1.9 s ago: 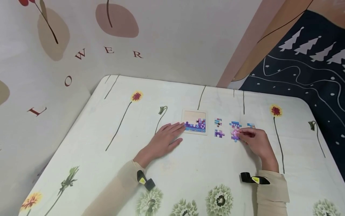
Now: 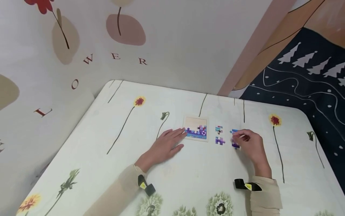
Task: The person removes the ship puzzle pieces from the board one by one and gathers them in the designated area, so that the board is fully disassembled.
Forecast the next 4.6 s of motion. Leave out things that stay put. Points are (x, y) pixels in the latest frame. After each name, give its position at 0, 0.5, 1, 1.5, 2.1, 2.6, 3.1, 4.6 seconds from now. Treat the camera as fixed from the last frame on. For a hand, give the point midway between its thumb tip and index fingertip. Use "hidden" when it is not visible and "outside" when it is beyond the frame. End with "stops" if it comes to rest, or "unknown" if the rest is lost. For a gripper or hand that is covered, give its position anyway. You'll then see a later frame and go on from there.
right hand: (229, 137) (207, 129) (197, 126) (195, 128) (196, 128) (196, 128) (199, 128) (200, 127)

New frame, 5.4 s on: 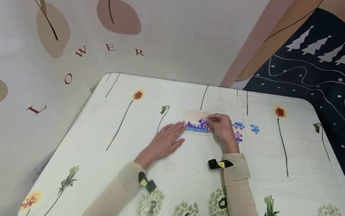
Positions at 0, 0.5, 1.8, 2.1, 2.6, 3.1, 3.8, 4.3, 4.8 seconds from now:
purple and pink puzzle piece with dark spot: (203, 121) (203, 121) (209, 120) (220, 124) (241, 132) (255, 141) stops
left hand: (181, 133) (189, 138) unknown
right hand: (202, 120) (201, 120) (209, 118) (219, 122) (239, 131) (255, 139) stops

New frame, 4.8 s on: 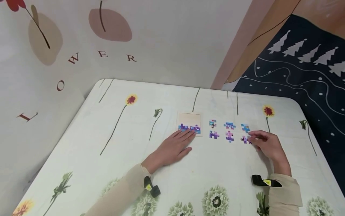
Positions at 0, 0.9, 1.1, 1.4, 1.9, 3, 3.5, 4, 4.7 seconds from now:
left hand: (189, 142) (173, 142) unknown
right hand: (245, 136) (245, 132) (234, 126) (203, 122) (178, 124) (179, 126) (179, 126) (179, 127) (185, 121)

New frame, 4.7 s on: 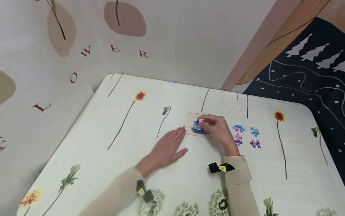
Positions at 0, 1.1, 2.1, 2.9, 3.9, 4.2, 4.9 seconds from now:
blue and purple corner puzzle piece: (197, 125) (223, 146) stops
right hand: (194, 121) (220, 142) (221, 146) stops

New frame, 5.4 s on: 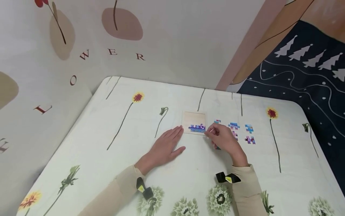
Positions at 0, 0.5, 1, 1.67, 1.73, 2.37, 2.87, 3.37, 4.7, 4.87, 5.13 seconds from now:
blue and purple edge puzzle piece: (194, 128) (193, 127) (194, 127) (194, 127) (194, 127) (194, 128) (194, 128) (193, 127) (230, 142) (234, 147) (235, 150)
right hand: (202, 134) (187, 127) (188, 128) (189, 128) (189, 128) (190, 128) (192, 128) (191, 127) (229, 142) (233, 146) (234, 148)

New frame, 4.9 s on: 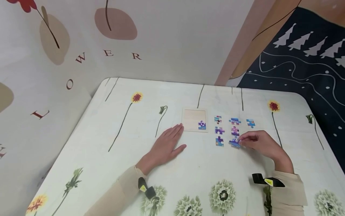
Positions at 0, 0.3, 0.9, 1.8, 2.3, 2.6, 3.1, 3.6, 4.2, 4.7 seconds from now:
right hand: (235, 141) (236, 143) (234, 144) (235, 144) (235, 143) (235, 143) (224, 133) (204, 125) (196, 122) (197, 126)

